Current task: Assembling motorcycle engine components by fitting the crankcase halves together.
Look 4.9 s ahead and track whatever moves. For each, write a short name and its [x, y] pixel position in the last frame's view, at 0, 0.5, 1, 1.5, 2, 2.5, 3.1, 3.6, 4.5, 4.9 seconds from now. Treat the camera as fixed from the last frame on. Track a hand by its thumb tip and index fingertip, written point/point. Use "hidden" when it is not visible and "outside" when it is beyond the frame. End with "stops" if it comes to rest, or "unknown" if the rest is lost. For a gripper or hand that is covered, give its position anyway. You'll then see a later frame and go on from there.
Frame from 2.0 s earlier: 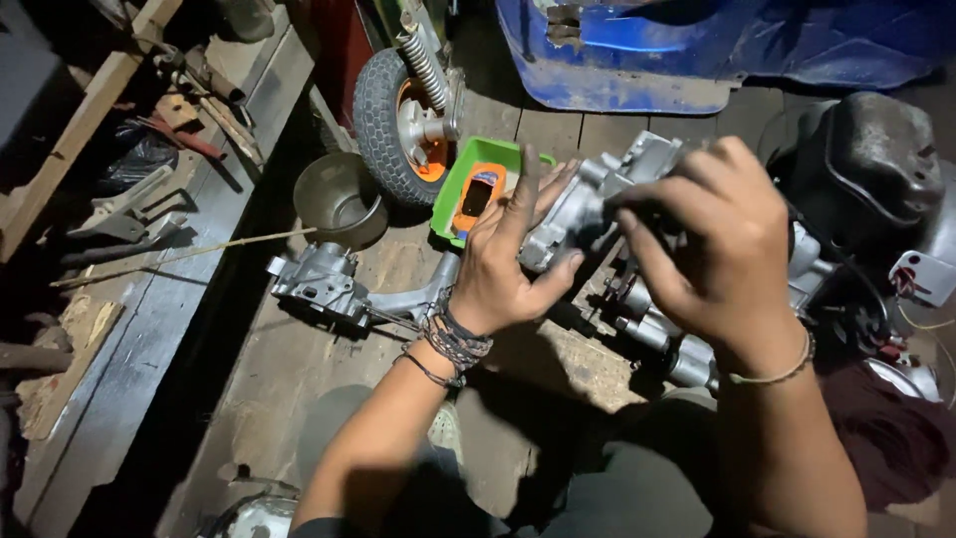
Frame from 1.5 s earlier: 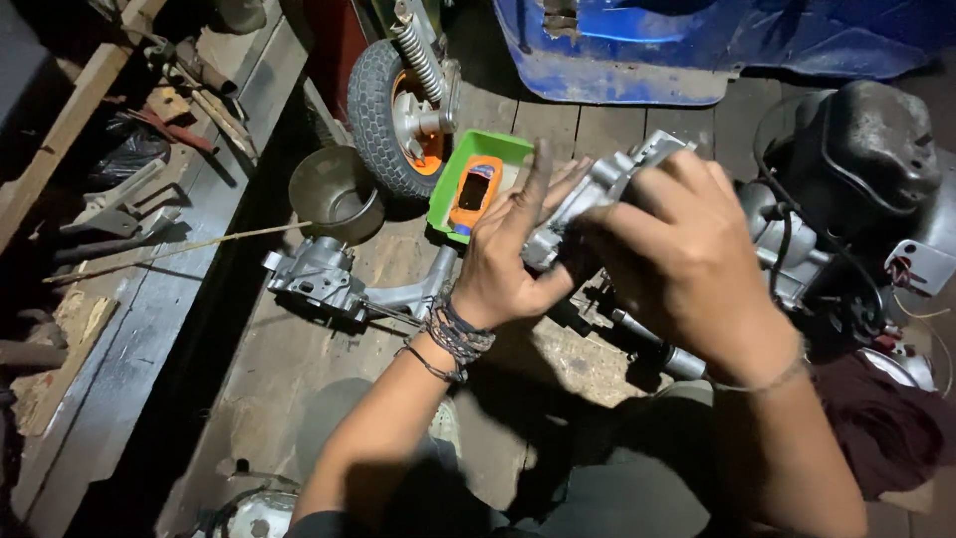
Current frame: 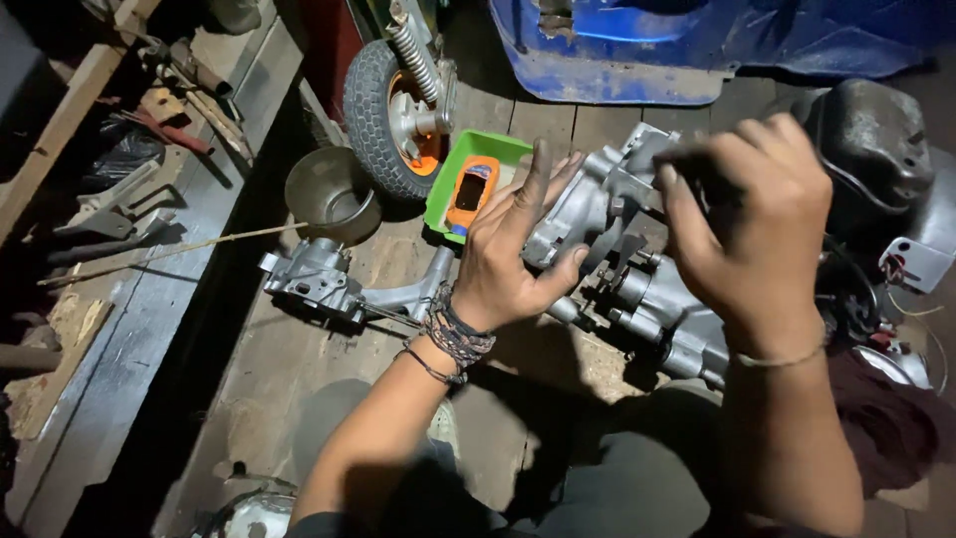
silver crankcase half: [593, 203] [585, 197] [587, 210] [575, 195] [560, 189] [561, 187] [565, 187] [573, 199] [591, 195] [598, 198]
small wire brush: [648, 173] [619, 184] [586, 196] hidden hidden hidden hidden [616, 164] [644, 154] hidden
left hand: [585, 241]/[538, 151] [576, 236]/[521, 148] [588, 253]/[512, 153] [562, 252]/[491, 147] [560, 235]/[481, 144] [562, 234]/[481, 147] [567, 229]/[487, 143] [545, 217]/[540, 156] [568, 226]/[543, 145] [571, 235]/[550, 152]
right hand: [671, 164]/[675, 158] [630, 174]/[632, 170] [603, 199]/[602, 188] [579, 216]/[581, 213] [581, 180]/[586, 170] [574, 181]/[593, 176] [604, 178]/[617, 193] [623, 158]/[639, 149] [662, 138]/[688, 157] [682, 152]/[665, 123]

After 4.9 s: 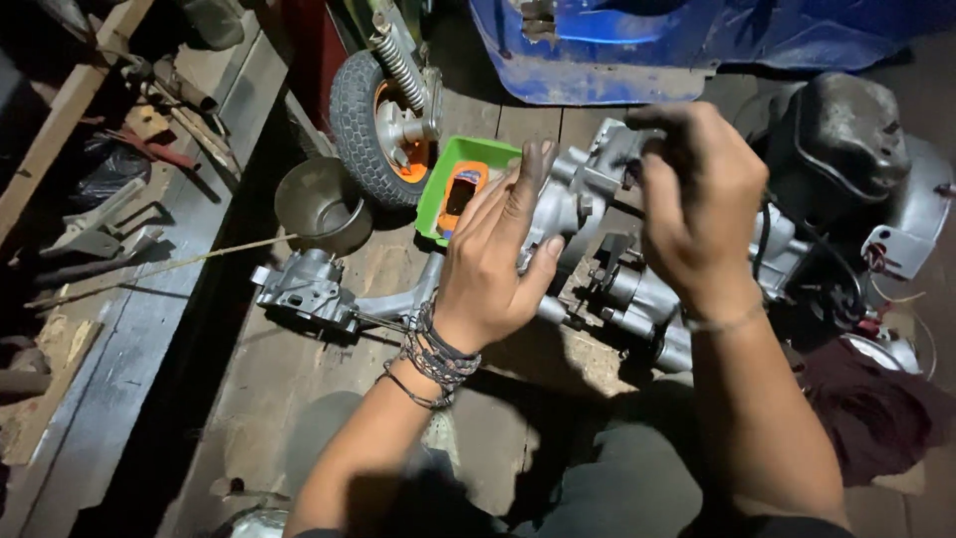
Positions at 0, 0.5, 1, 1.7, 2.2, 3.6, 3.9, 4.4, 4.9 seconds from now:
left hand: [556, 237]/[531, 156] [555, 233]/[529, 153] [558, 234]/[534, 154] [556, 230]/[532, 151] [557, 233]/[539, 156] [560, 235]/[542, 157] [566, 235]/[550, 160] stops
right hand: [660, 152]/[642, 124] [619, 183]/[605, 168] [651, 164]/[640, 155] [640, 190]/[623, 178] [655, 157]/[645, 153] [620, 193]/[600, 161] [616, 196]/[606, 179] [649, 166]/[644, 150] [674, 153]/[659, 128]

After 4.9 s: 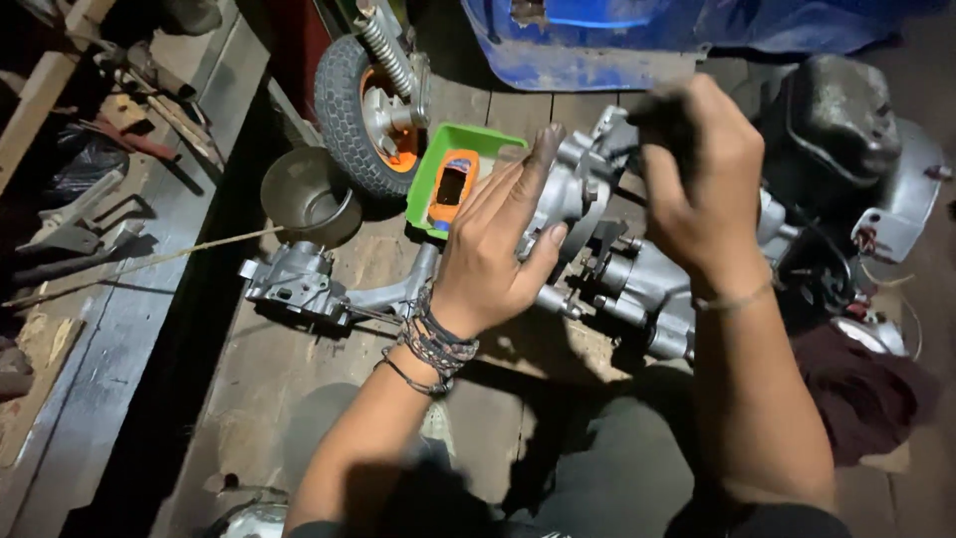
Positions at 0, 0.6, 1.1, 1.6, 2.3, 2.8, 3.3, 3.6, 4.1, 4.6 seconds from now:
silver crankcase half: [581, 187] [576, 189] [560, 207] [567, 218] [555, 207] [556, 209] [558, 218] [553, 214] [561, 203] [562, 204]
left hand: [559, 222]/[545, 142] [556, 221]/[542, 143] [516, 217]/[517, 140] [529, 232]/[536, 161] [514, 221]/[524, 151] [507, 222]/[515, 152] [528, 230]/[538, 157] [515, 221]/[524, 153] [507, 218]/[515, 149] [507, 216]/[515, 150]
right hand: [666, 138]/[651, 111] [652, 126]/[649, 120] [596, 153]/[596, 142] [593, 172]/[596, 143] [581, 176]/[580, 178] [602, 164]/[606, 142] [596, 177]/[590, 170] [578, 177]/[582, 168] [621, 149]/[618, 149] [629, 147]/[616, 147]

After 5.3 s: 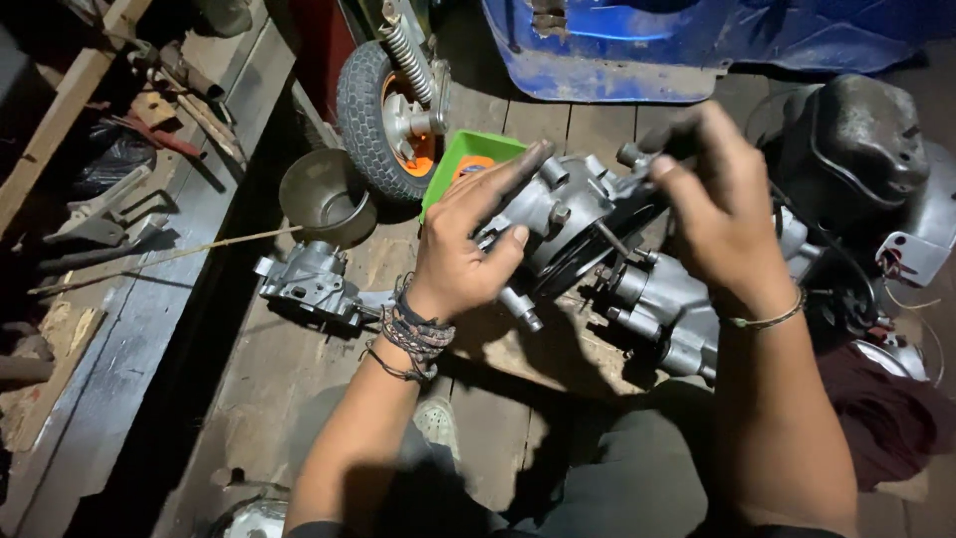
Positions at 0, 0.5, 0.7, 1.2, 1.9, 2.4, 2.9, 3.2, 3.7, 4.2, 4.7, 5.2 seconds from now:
silver crankcase half: [583, 214] [589, 214] [583, 213] [575, 219] [568, 226] [560, 227] stops
small wire brush: hidden hidden hidden [605, 181] [573, 195] [565, 198] [569, 201] [563, 197] [566, 205] [558, 204] [545, 208] hidden
left hand: [521, 225]/[535, 154] [532, 224]/[543, 157] [522, 222]/[531, 153] [508, 218]/[511, 145] [520, 227]/[526, 156] stops
right hand: [659, 160]/[666, 154] [636, 177]/[641, 141] [658, 172]/[671, 148] [620, 174]/[620, 164] [604, 186]/[587, 187] [595, 190]/[580, 189] [606, 186]/[590, 188] [587, 187]/[574, 190] [595, 188]/[582, 195] [585, 193]/[573, 199] [570, 201]/[556, 205] [577, 197]/[566, 202]

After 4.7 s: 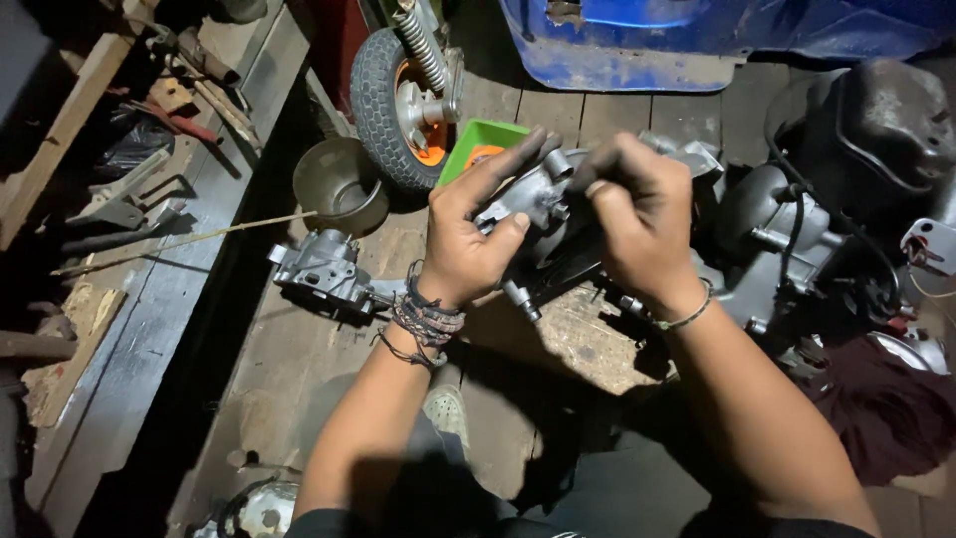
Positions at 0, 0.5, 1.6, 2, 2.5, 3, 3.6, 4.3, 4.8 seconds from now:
silver crankcase half: [575, 215] [576, 213] [583, 203] [578, 202] [585, 204] [579, 203] [580, 198] [572, 197] [571, 192]
small wire brush: [565, 190] hidden [602, 162] hidden hidden hidden hidden hidden hidden
left hand: [528, 218]/[542, 137] [527, 215]/[541, 136] [534, 202]/[543, 133] [504, 197]/[521, 130] [527, 196]/[540, 135] [512, 197]/[526, 134] [519, 193]/[532, 134] [511, 194]/[523, 134] [506, 188]/[511, 127]
right hand: [590, 182]/[575, 187] [598, 179]/[586, 184] [635, 152]/[609, 149] [659, 134]/[673, 123] [630, 169]/[616, 155] [678, 165]/[672, 178] [614, 159]/[619, 173] [657, 137]/[676, 181] [647, 162]/[637, 146]

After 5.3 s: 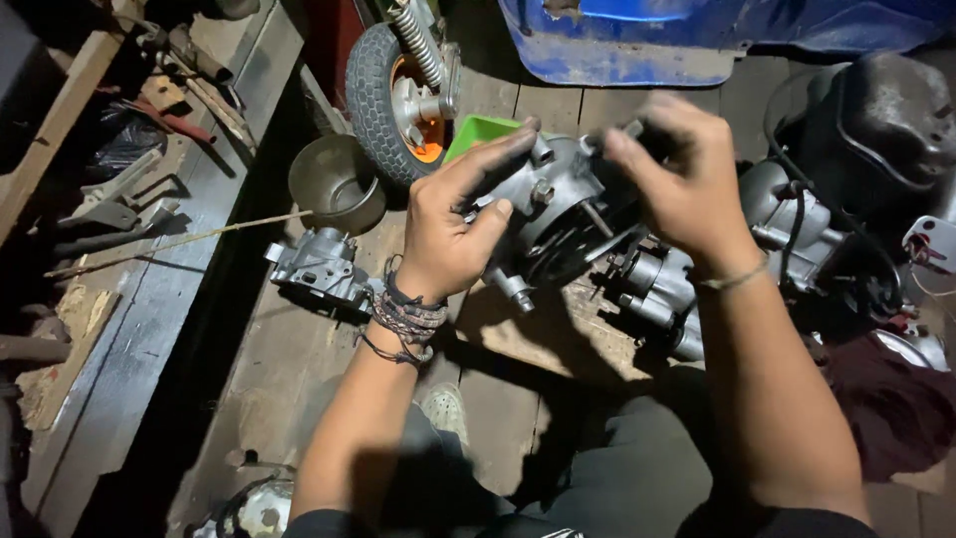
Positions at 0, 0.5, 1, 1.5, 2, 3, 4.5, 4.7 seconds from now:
right hand: [602, 133]/[615, 156] [627, 116]/[640, 113] [597, 152]/[604, 142] [645, 104]/[647, 99] [594, 152]/[595, 154] [608, 141]/[614, 148] [681, 101]/[654, 117] [624, 121]/[614, 119]

